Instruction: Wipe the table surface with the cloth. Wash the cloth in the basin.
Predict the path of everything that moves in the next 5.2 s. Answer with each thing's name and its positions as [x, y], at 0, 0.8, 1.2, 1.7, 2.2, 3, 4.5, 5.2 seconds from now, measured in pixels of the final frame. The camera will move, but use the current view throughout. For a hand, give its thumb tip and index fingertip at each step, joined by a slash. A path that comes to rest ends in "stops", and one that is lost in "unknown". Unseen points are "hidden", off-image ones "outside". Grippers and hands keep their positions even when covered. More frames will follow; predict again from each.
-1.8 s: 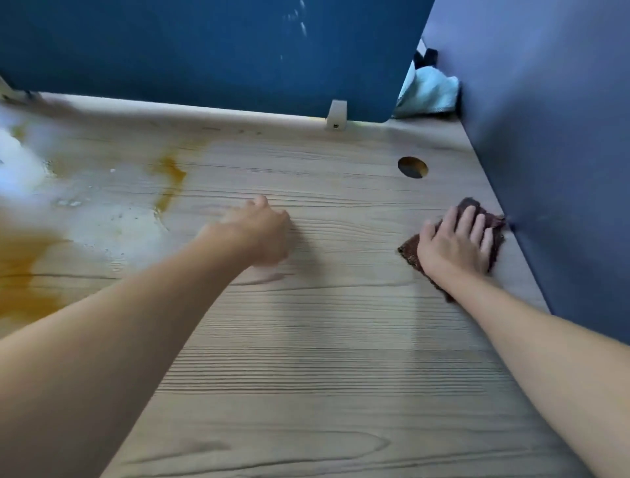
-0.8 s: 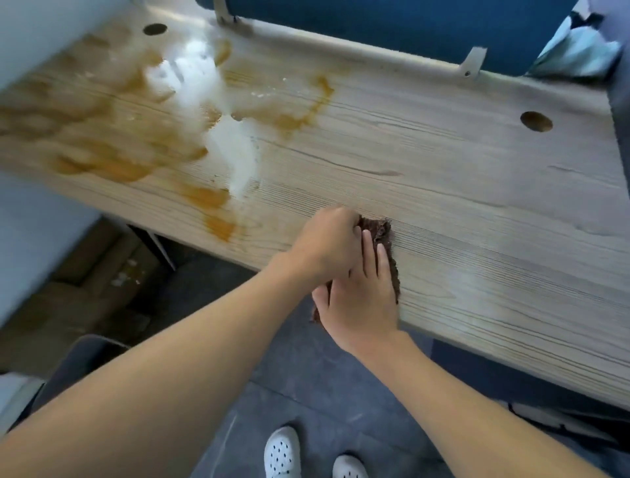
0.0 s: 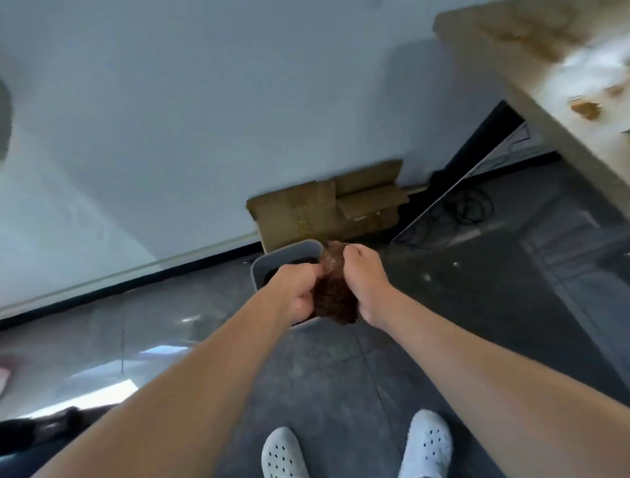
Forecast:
dark brown cloth: [335, 286] [299, 286] [302, 292] [306, 283] [300, 285] [302, 279] [298, 283] [299, 290]
left hand: [326, 276]/[336, 277] [295, 286]/[300, 282] [304, 285]/[304, 288] [300, 275]/[301, 276] [289, 271]/[293, 272] [275, 274]/[273, 271] [298, 269]/[301, 276] [295, 273]/[304, 283]
right hand: [348, 253]/[330, 258] [298, 296]/[298, 288] [304, 280]/[302, 280] [306, 276]/[307, 269] [299, 278]/[298, 277] [314, 257]/[309, 257] [295, 263]/[296, 270] [292, 275]/[293, 282]

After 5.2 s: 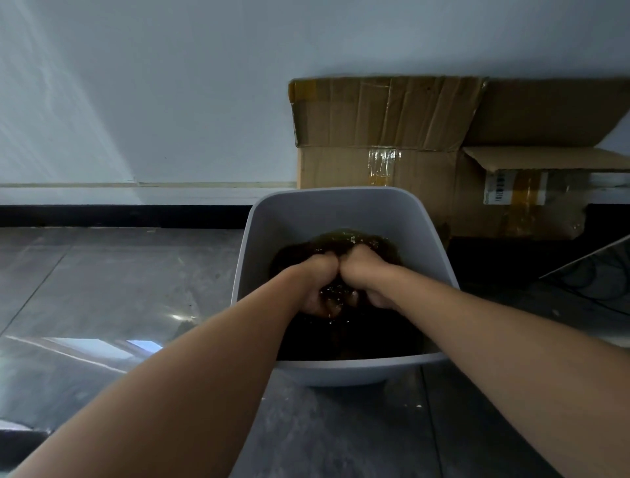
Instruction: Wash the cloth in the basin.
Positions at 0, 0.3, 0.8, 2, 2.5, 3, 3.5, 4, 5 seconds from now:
dark brown cloth: [338, 294] [344, 285] [342, 308] [351, 279] [343, 282] [346, 278] [340, 311] [345, 269] [346, 298]
left hand: [340, 259]/[352, 283] [350, 265]/[352, 274] [337, 292]/[340, 302] [338, 257]/[335, 256] [335, 286]/[327, 282] [354, 256]/[353, 264] [347, 285]/[347, 294] [325, 220]/[349, 238] [342, 277]/[350, 290]
right hand: [333, 258]/[331, 274] [357, 250]/[354, 248] [333, 283]/[334, 287] [350, 245]/[345, 256] [360, 295]/[361, 269] [365, 244]/[373, 234] [349, 283]/[350, 280] [343, 227]/[349, 244] [339, 264]/[343, 270]

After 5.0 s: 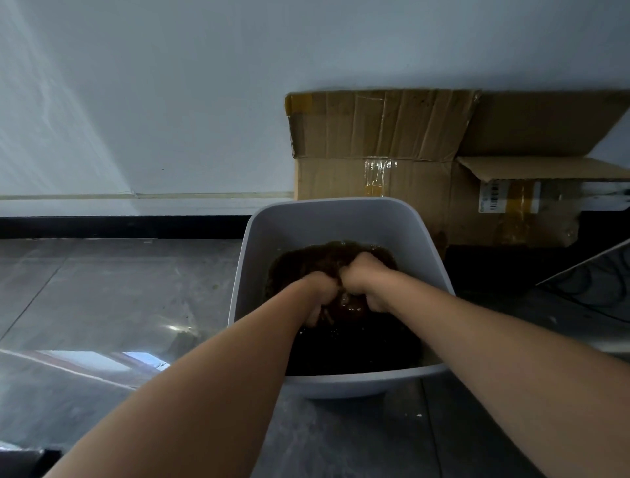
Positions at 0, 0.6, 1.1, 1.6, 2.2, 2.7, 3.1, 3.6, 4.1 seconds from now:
dark brown cloth: [345, 307] [343, 301] [346, 284] [345, 273] [342, 310] [345, 295] [343, 308] [353, 284] [342, 287]
left hand: [341, 286]/[349, 300] [340, 297]/[329, 288] [344, 246]/[353, 263] [323, 243]/[343, 267] [341, 285]/[340, 286] [342, 272]/[337, 273] [334, 279]/[342, 298] [327, 240]/[339, 252] [335, 267]/[328, 271]
right hand: [337, 273]/[341, 279] [361, 294]/[365, 275] [361, 259]/[364, 257] [341, 244]/[335, 254] [332, 267]/[333, 273] [357, 282]/[356, 248] [331, 281]/[330, 295] [344, 268]/[344, 267] [353, 261]/[353, 244]

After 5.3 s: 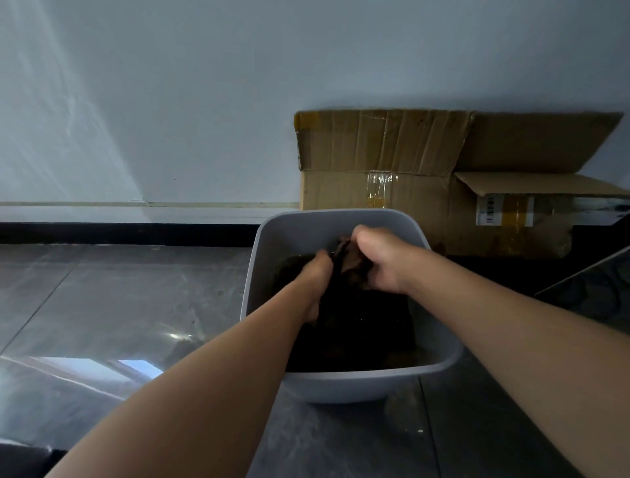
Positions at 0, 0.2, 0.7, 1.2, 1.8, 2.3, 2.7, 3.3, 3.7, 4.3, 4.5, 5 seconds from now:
dark brown cloth: [348, 268] [353, 289] [346, 316] [351, 299] [353, 287] [357, 283] [346, 298] [341, 289] [342, 298] [346, 287] [347, 278] [343, 301]
left hand: [326, 251]/[344, 272] [347, 271]/[352, 282] [340, 287]/[345, 301] [347, 294]/[338, 289] [354, 266]/[359, 271] [345, 272]/[355, 275] [344, 292]/[333, 295] [340, 265]/[346, 273] [336, 294]/[330, 296] [322, 243]/[336, 256] [327, 253]/[350, 271] [339, 284]/[334, 292]
right hand: [346, 241]/[339, 250] [355, 264]/[359, 266] [340, 295]/[339, 299] [366, 293]/[359, 285] [362, 261]/[361, 267] [361, 249]/[358, 252] [353, 309]/[353, 292] [357, 263]/[354, 271] [348, 301]/[349, 299] [342, 267]/[346, 271] [345, 243]/[340, 250] [349, 300]/[347, 294]

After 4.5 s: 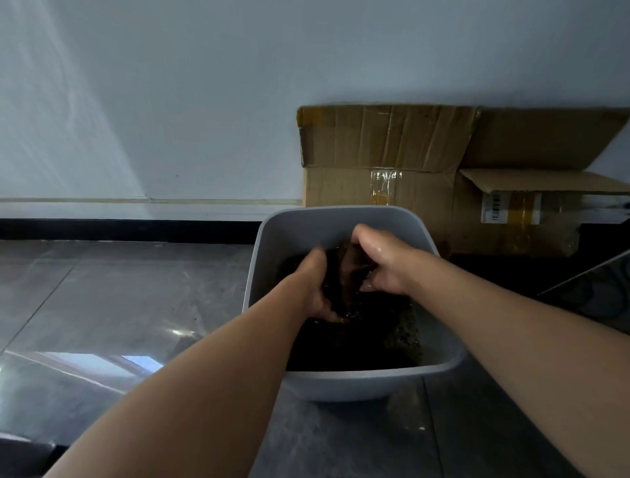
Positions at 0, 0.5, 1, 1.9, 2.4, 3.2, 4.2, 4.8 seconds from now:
dark brown cloth: [349, 276] [346, 298] [350, 288] [354, 281] [346, 295] [353, 290] [344, 308] [350, 303]
left hand: [329, 250]/[353, 269] [342, 282]/[337, 290] [348, 268]/[352, 273] [329, 249]/[349, 258] [344, 273]/[338, 280] [360, 262]/[367, 268] [335, 265]/[347, 282] [342, 284]/[328, 288]
right hand: [347, 240]/[343, 247] [351, 298]/[350, 291] [368, 268]/[361, 270] [343, 249]/[344, 261] [354, 276]/[356, 258] [365, 256]/[367, 262] [338, 279]/[340, 289] [363, 298]/[360, 293]

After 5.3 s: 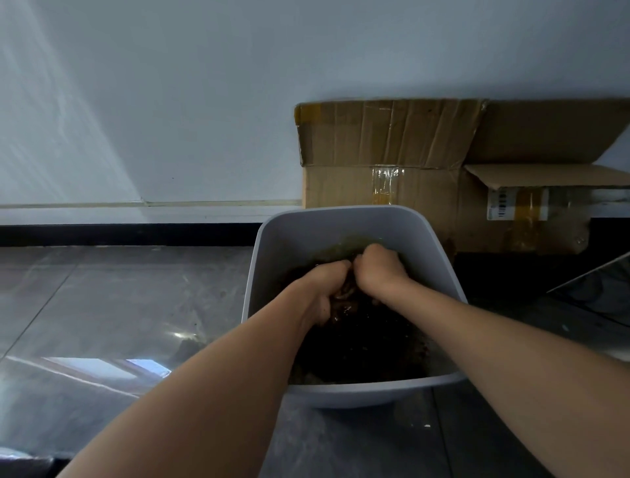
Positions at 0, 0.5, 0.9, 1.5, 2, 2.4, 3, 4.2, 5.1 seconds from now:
dark brown cloth: [345, 298] [347, 316] [356, 296] [351, 307] [365, 271] [361, 265] [361, 282] [353, 274] [354, 279]
left hand: [352, 272]/[364, 285] [348, 283]/[345, 292] [343, 284]/[353, 294] [331, 321]/[329, 324] [379, 278]/[386, 275] [393, 286]/[390, 281] [350, 287]/[356, 273] [344, 284]/[337, 290] [335, 287]/[340, 298]
right hand: [362, 259]/[360, 267] [352, 302]/[350, 296] [378, 284]/[363, 268] [365, 314]/[371, 315] [350, 247]/[346, 253] [345, 235]/[336, 267] [358, 301]/[358, 296] [348, 299]/[354, 286] [359, 252]/[356, 249]

